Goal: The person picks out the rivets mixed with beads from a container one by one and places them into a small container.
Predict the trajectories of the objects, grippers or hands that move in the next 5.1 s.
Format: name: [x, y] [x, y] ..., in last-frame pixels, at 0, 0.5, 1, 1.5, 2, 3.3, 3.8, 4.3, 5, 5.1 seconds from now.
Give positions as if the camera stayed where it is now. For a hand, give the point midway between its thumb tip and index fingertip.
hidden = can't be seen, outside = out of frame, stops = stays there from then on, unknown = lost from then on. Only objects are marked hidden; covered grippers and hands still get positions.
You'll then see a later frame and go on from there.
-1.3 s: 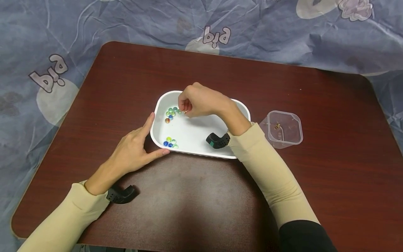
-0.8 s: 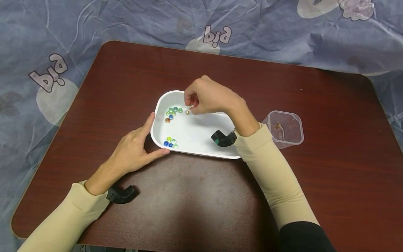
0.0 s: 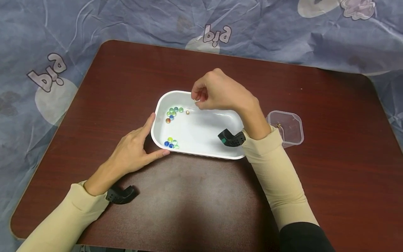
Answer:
small gold rivet: [197, 101] [206, 104] [216, 102] [229, 98] [246, 96] [284, 94] [295, 96] [295, 107] [273, 130] [273, 130]
right hand: [203, 102] [212, 104] [224, 102] [237, 98] [254, 97] [291, 98] [301, 101] [308, 104] [304, 102] [303, 102]

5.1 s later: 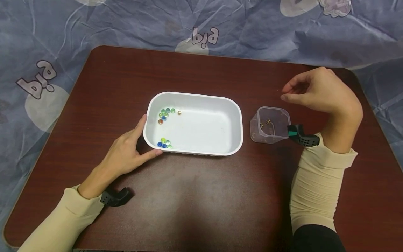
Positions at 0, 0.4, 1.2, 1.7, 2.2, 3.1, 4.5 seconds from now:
right hand: [289, 96] [280, 96] [255, 94] [240, 90] [230, 93] [203, 84] [187, 114]

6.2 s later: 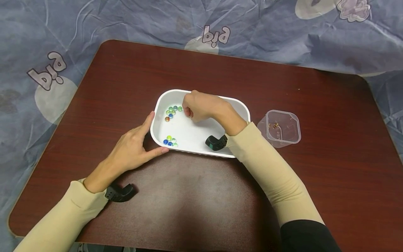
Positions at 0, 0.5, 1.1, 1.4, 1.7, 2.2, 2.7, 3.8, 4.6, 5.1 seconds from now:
small gold rivet: hidden hidden [187, 109] [186, 107] [187, 102] [191, 101] [197, 103] [225, 99] [242, 99] [256, 98]
right hand: [198, 115] [194, 112] [195, 109] [194, 107] [194, 104] [197, 101] [205, 103] [232, 101] [250, 99] [263, 99]

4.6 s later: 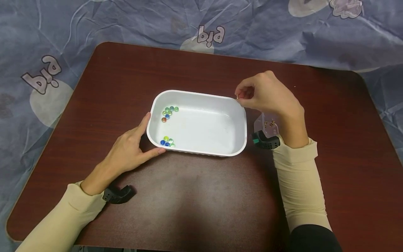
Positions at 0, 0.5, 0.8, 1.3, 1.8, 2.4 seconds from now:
small gold rivet: [237, 97] [251, 96] [261, 95] [278, 97] [296, 94] hidden
right hand: [245, 98] [258, 97] [269, 97] [284, 100] [301, 99] [308, 101]

